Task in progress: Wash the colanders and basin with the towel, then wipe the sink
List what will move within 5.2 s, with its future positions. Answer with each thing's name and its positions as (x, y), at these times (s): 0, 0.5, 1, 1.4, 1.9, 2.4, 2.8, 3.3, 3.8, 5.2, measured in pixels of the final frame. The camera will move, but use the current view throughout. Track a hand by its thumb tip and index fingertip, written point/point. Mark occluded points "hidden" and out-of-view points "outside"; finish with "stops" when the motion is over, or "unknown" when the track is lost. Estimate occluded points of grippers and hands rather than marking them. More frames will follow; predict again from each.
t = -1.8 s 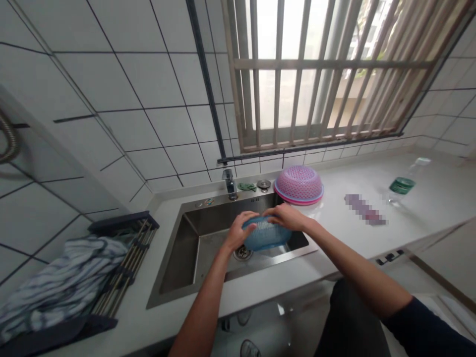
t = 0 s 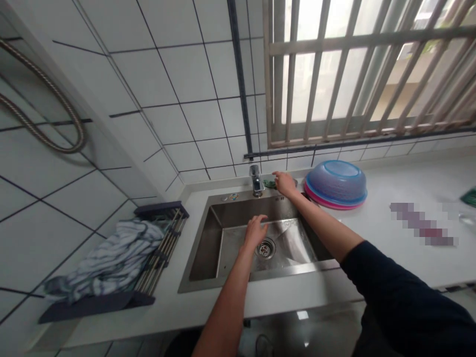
small green cloth: (271, 183) (273, 189) (270, 225) (270, 229) (264, 228) (267, 232) (270, 215) (266, 212) (266, 214) (278, 201)
left hand: (266, 225)/(268, 218) (267, 225)/(270, 222) (263, 216)/(264, 205) (264, 215)/(266, 217) (261, 210)/(261, 211) (262, 207)/(262, 206) (258, 171)/(258, 163) (255, 174)/(259, 170) (254, 170)/(259, 168) (264, 208)/(267, 202)
right hand: (278, 180)/(274, 174) (272, 183)/(270, 182) (270, 221)/(267, 214) (271, 216)/(268, 213) (273, 215)/(271, 217) (266, 222)/(265, 223) (272, 203)/(270, 207) (277, 198)/(266, 201) (276, 198)/(266, 203) (278, 200)/(275, 204)

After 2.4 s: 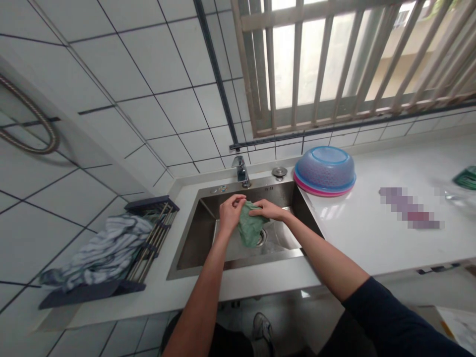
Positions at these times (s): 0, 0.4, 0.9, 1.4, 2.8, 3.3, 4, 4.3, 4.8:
small green cloth: (251, 224) (256, 207) (252, 205) (251, 206) (264, 193) (264, 196) (267, 222) (269, 214) (263, 190)
left hand: (245, 200)/(246, 199) (236, 164)/(237, 155) (236, 167)/(242, 163) (236, 163)/(241, 161) (248, 200)/(251, 195) (234, 200)/(241, 195) (241, 216)/(245, 211) (218, 236)/(224, 231) (199, 267)/(208, 260)
right hand: (249, 215)/(250, 215) (257, 195)/(255, 199) (262, 190)/(251, 193) (262, 190)/(251, 196) (264, 192)/(262, 195) (262, 187)/(270, 199) (264, 225)/(263, 225) (267, 213)/(268, 213) (262, 186)/(264, 184)

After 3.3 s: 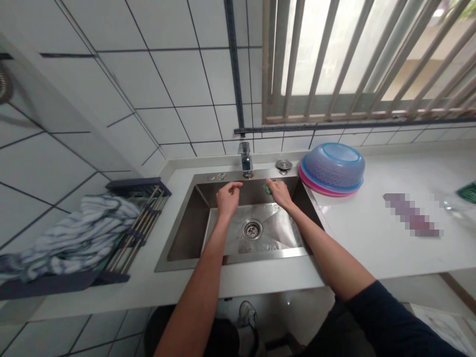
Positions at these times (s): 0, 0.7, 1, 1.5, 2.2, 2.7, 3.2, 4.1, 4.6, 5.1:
small green cloth: (268, 188) (266, 216) (269, 208) (265, 182) (266, 167) (258, 169) (254, 174) stops
left hand: (235, 190)/(242, 185) (241, 208)/(246, 202) (214, 228)/(221, 222) (193, 260)/(203, 253) (186, 261)/(193, 259) stops
right hand: (267, 179)/(274, 192) (262, 218)/(261, 218) (267, 207)/(268, 206) (264, 178)/(266, 176) (268, 160)/(267, 161) (259, 169)/(259, 167) (256, 177)/(254, 179) (257, 176)/(255, 178) (258, 176)/(256, 178) (264, 176)/(262, 178)

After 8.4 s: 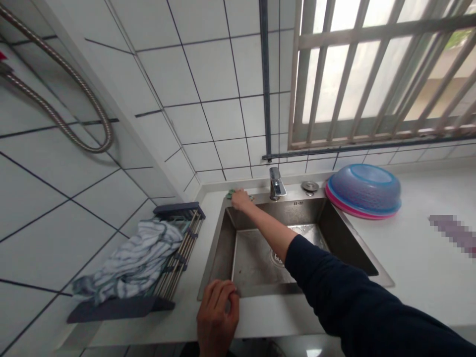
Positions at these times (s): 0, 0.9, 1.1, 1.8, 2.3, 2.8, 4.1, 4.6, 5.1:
small green cloth: (231, 194) (211, 194) (203, 203) (210, 209) (205, 246) (210, 228) (218, 205) (219, 213) (213, 234)
left hand: (231, 287)/(239, 290) (229, 293)/(237, 291) (228, 296)/(236, 293) (227, 294)/(237, 294) (229, 300)/(240, 302) (226, 298)/(236, 299) (225, 294)/(234, 289) (214, 239)/(208, 229) (207, 252)/(210, 239)
right hand: (238, 197)/(238, 196) (216, 198)/(214, 198) (207, 206)/(205, 207) (217, 204)/(218, 205) (213, 239)/(213, 241) (219, 226)/(219, 228) (225, 202)/(226, 202) (227, 211)/(227, 211) (218, 235)/(218, 237)

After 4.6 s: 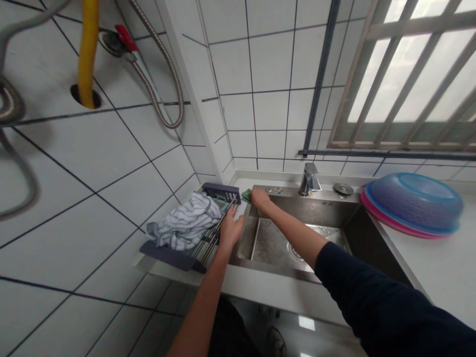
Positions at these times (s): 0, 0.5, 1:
small green cloth: (247, 195) (241, 212) (235, 215)
left hand: (242, 216)/(238, 206) (239, 223)/(241, 214) (208, 339)/(211, 341)
right hand: (254, 195)/(254, 195) (245, 213)/(244, 215) (241, 216)/(240, 217)

